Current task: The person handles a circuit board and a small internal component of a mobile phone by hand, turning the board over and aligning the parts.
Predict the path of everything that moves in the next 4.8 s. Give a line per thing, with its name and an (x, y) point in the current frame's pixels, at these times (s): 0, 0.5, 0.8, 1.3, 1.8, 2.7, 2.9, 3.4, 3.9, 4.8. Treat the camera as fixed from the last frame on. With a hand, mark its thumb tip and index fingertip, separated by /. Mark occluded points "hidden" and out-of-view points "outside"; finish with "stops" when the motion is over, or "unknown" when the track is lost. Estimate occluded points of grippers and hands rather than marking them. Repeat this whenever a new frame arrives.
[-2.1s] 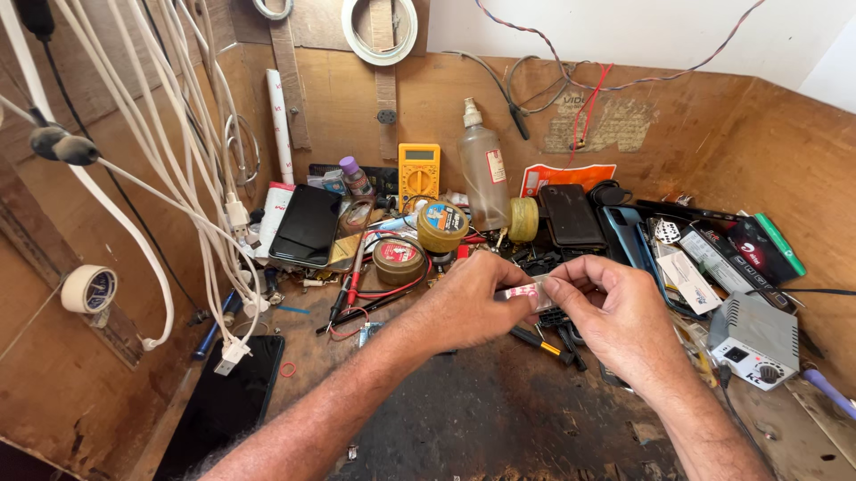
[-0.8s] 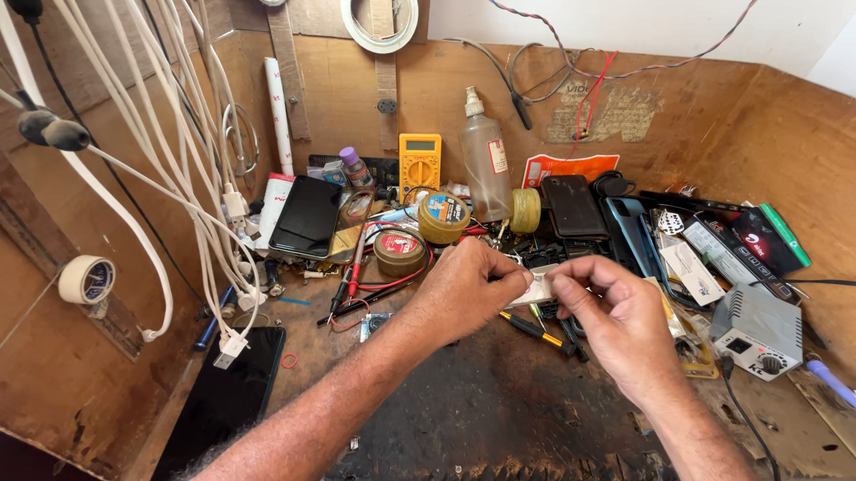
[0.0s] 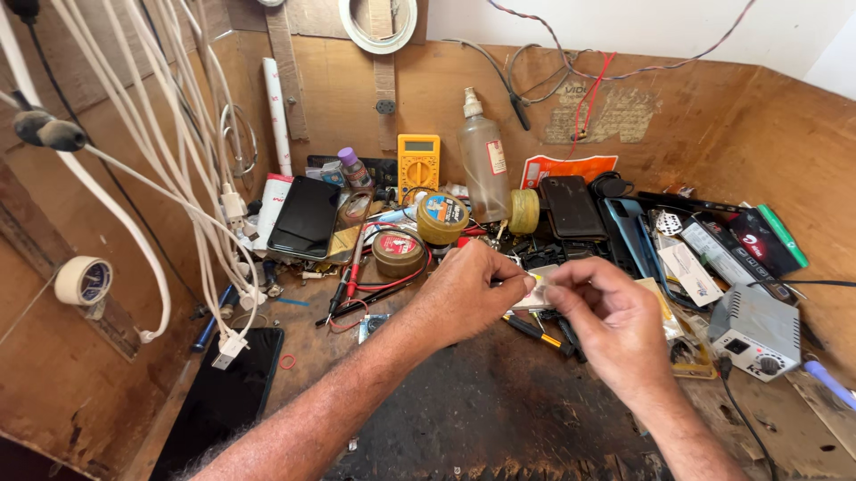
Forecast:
roll of pale adhesive tape: (532, 290) (533, 290) (532, 291) (529, 278) (532, 213) (589, 231) stops
phone circuit board with screen: (374, 325) (374, 325) (374, 325) (374, 325) (374, 325) (374, 325) (374, 325) (450, 305) (435, 292) (434, 325)
white keypad dome sheet: hidden hidden hidden hidden hidden hidden hidden hidden (459, 265) (455, 301)
small piece of tape: hidden hidden hidden (585, 280) (569, 302) (570, 304) (558, 308) (538, 289) (524, 286) (494, 300)
left hand: (531, 284)/(519, 290) (533, 287)/(525, 287) (530, 295)/(528, 289) (517, 275)/(514, 277) (522, 220)/(522, 214) (594, 262)/(604, 239) (534, 238)/(542, 216) (450, 332)/(453, 278) (444, 263)/(460, 270) (455, 317)/(462, 296)
right hand: (551, 292)/(551, 280) (548, 295)/(551, 295) (549, 296)/(555, 294) (586, 285)/(589, 281) (576, 308)/(580, 305) (575, 310)/(580, 304) (564, 315)/(568, 308) (565, 300)/(547, 294) (537, 295)/(532, 290) (503, 298)/(521, 264)

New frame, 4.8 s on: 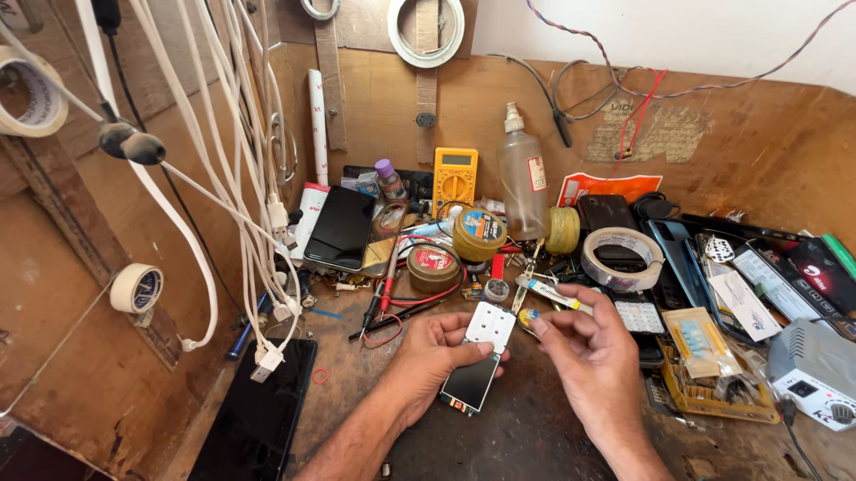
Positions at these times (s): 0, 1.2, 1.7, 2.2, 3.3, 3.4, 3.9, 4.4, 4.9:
phone circuit board with screen: (477, 358) (464, 356) stops
white keypad dome sheet: (490, 326) (462, 312) (459, 315) (475, 317) stops
small piece of tape: (530, 327) (524, 328) (539, 329) (526, 310) hidden hidden hidden hidden hidden
left hand: (489, 344)/(496, 321) (493, 330)/(490, 322) (485, 329)/(482, 326) (451, 299)/(492, 319) stops
right hand: (541, 326)/(560, 291) (546, 321)/(528, 334) (541, 329)/(547, 322) (533, 315)/(553, 282) (511, 317)/(522, 273) (514, 315)/(523, 272) (510, 314)/(529, 280) (511, 322)/(517, 281) (509, 324)/(528, 287)

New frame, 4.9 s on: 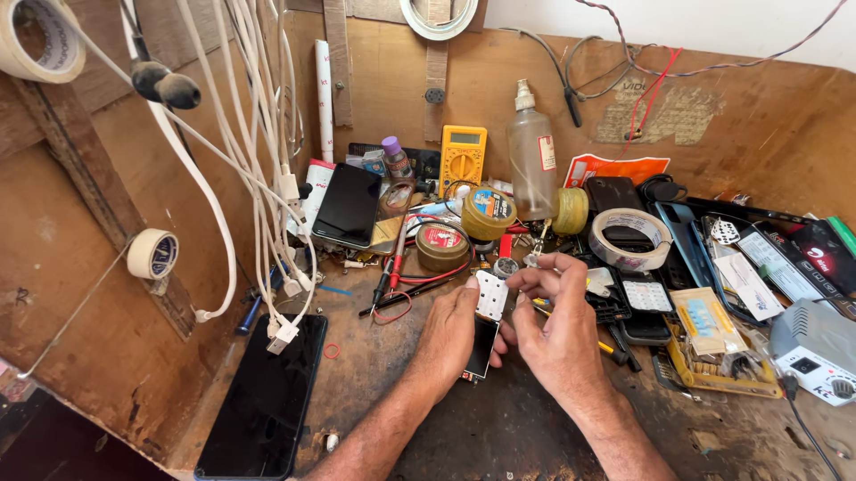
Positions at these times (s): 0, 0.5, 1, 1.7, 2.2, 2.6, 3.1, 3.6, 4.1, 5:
right hand: (524, 300)/(544, 263) (528, 291)/(545, 257) (512, 292)/(540, 268) (537, 272)/(564, 249) (513, 300)/(537, 276) (518, 289)/(543, 259) (517, 288)/(541, 262) (516, 297)/(547, 275) (509, 300)/(542, 274) (512, 293)/(541, 257)

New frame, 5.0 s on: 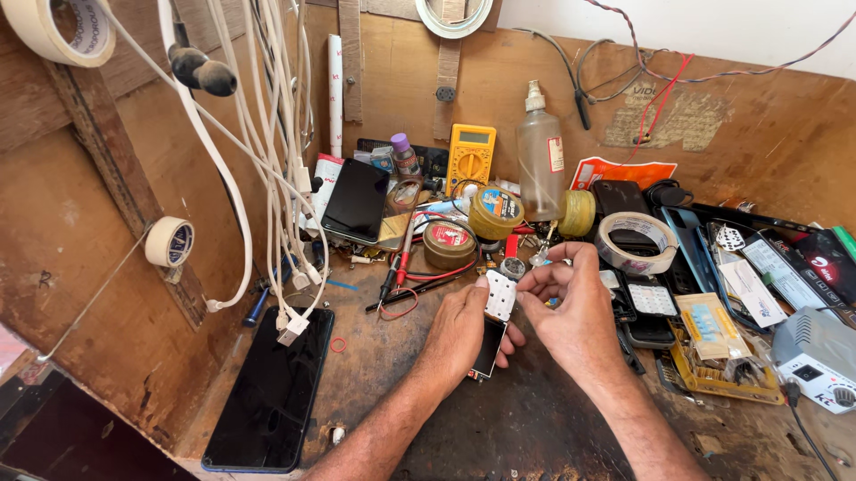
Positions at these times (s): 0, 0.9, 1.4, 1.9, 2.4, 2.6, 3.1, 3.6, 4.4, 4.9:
right hand: (520, 293)/(550, 258) (522, 296)/(543, 261) (522, 290)/(555, 263) (516, 287)/(553, 256) (522, 282)/(547, 260) (520, 278)/(543, 257) (543, 276)/(570, 260) (516, 295)/(539, 257) (513, 284)/(540, 273) (514, 289)/(546, 280)

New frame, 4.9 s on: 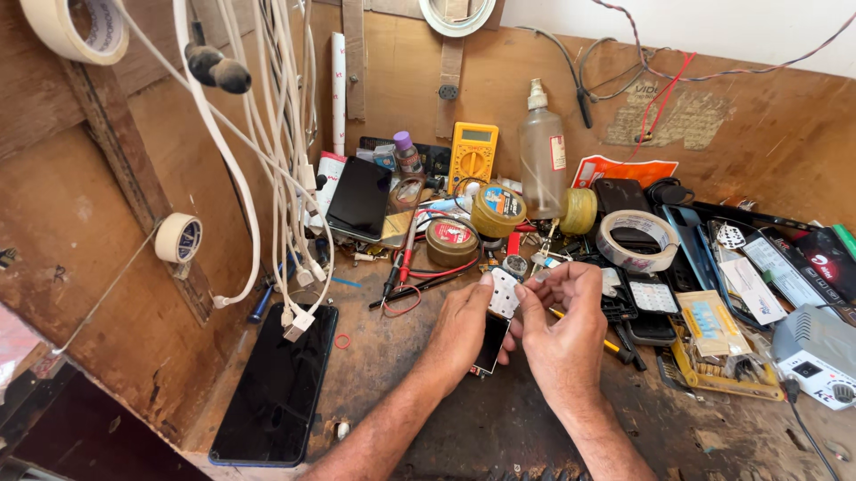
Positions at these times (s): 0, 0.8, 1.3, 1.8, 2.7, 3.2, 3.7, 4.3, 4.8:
white keypad dome sheet: (504, 293) (508, 293) (506, 301) (512, 297) (504, 299) (527, 296) (491, 330) (492, 338) (493, 343)
left hand: (485, 276)/(513, 303) (487, 277)/(513, 304) (495, 278)/(522, 309) (518, 327)/(528, 310) (513, 318)/(523, 308) (493, 295)/(518, 295) (479, 275)/(512, 289) (498, 293)/(521, 301) (493, 287)/(524, 300)
right hand: (518, 286)/(550, 277) (511, 302)/(545, 267) (512, 292)/(537, 259) (521, 292)/(543, 256) (527, 300)/(544, 288) (549, 295)/(581, 269) (505, 323)/(525, 271) (537, 301)/(559, 272) (566, 290)/(562, 283)

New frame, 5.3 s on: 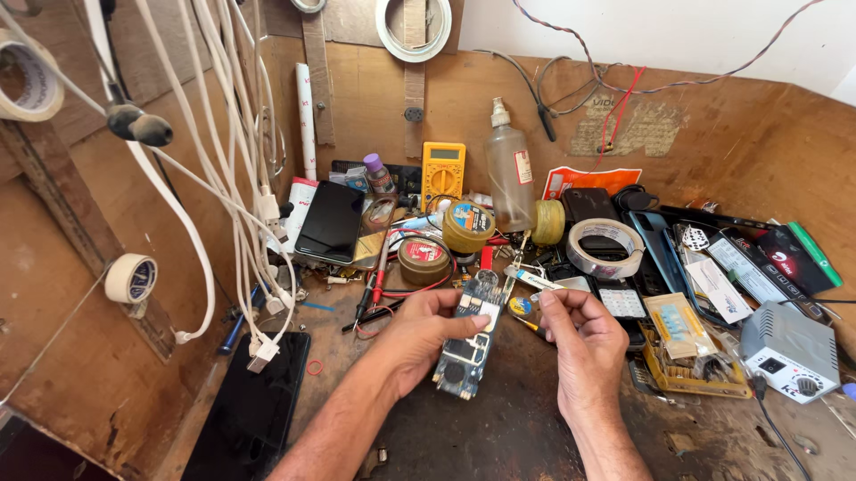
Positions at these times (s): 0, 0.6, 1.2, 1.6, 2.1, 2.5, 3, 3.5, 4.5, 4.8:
phone circuit board with screen: (471, 334) (481, 349) (457, 333) (440, 319) (465, 323) (479, 344) stops
white keypad dome sheet: hidden hidden hidden hidden (464, 336) (470, 364) (473, 371) (476, 372) stops
small piece of tape: (538, 297) (527, 300) (538, 300) (539, 299) (539, 298) (524, 307) (512, 312) stops
left hand: (488, 320)/(492, 305) (497, 325)/(499, 315) (458, 280)/(490, 308) (413, 283)/(465, 310) (462, 286)/(489, 299) (494, 320)/(495, 324) stops
right hand: (547, 299)/(546, 295) (540, 300)/(535, 300) (549, 301)/(544, 302) (552, 301)/(546, 301) (549, 302)/(543, 304) (537, 308)/(529, 310) (522, 315)/(516, 310) (516, 314)/(514, 311) stops

